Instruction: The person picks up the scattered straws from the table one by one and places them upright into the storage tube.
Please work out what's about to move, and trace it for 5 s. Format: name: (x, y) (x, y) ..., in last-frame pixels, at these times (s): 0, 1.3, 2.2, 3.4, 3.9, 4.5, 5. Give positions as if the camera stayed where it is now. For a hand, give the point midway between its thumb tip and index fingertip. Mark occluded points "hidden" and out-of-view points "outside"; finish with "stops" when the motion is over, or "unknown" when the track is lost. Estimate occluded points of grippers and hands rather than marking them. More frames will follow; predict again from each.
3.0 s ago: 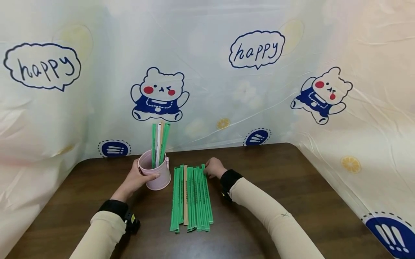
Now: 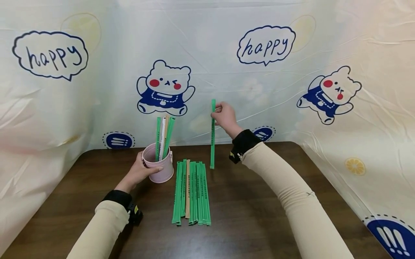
green wrapped straw: (213, 135) (171, 128) (167, 139) stops
right hand: (207, 110) (167, 110) (163, 128) (184, 148) (199, 167) stops

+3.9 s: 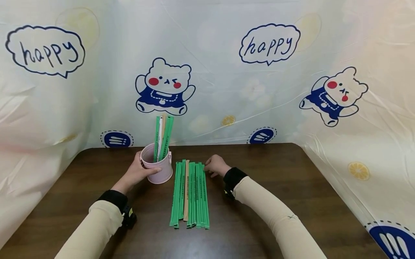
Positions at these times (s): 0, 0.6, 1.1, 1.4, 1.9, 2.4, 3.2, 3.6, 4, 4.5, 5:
green wrapped straw: (206, 196) (206, 195) (208, 194) (209, 193) (211, 191) (210, 171) (170, 127) (168, 140) stops
right hand: (198, 168) (197, 170) (200, 170) (200, 170) (200, 168) (201, 143) (169, 106) (165, 128) (164, 131) (163, 130) (169, 126)

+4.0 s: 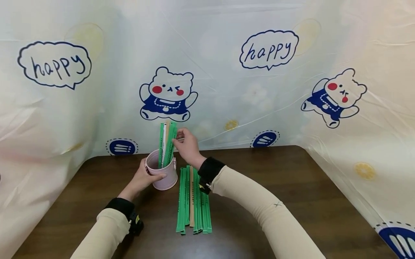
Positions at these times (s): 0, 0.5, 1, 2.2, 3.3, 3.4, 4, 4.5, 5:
green wrapped straw: (208, 201) (208, 201) (208, 201) (207, 198) (212, 189) (212, 188) (210, 152) (183, 128) (173, 140)
right hand: (168, 137) (167, 135) (173, 131) (198, 172) (200, 163) (201, 162) (204, 127) (189, 106) (169, 125)

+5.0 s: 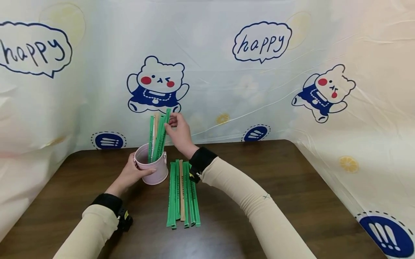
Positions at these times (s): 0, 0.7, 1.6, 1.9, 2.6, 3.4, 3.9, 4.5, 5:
green wrapped straw: (195, 194) (195, 194) (195, 194) (195, 194) (196, 194) (199, 186) (200, 158) (169, 119) (161, 139)
right hand: (159, 119) (159, 129) (183, 153) (183, 164) (184, 168) (188, 160) (193, 127) (173, 91) (160, 121)

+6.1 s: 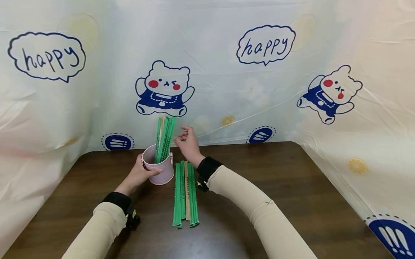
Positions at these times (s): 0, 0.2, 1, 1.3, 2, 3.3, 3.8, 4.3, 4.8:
green wrapped straw: (195, 194) (195, 194) (195, 192) (195, 192) (202, 190) (174, 119) (169, 139) stops
right hand: (172, 132) (180, 146) (188, 169) (187, 171) (190, 168) (175, 96) (167, 128) (171, 136) (183, 164)

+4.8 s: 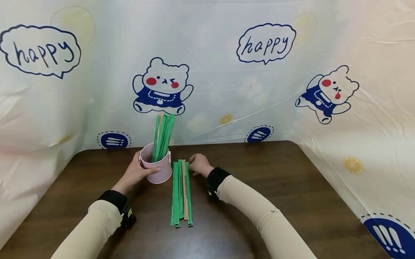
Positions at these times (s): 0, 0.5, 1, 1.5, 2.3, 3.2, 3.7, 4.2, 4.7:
green wrapped straw: (189, 194) (188, 195) (193, 195) (194, 193) (193, 165) (168, 133) (168, 140) stops
right hand: (181, 163) (180, 167) (180, 168) (184, 170) (191, 135) (168, 114) (166, 129) (171, 137) (179, 170)

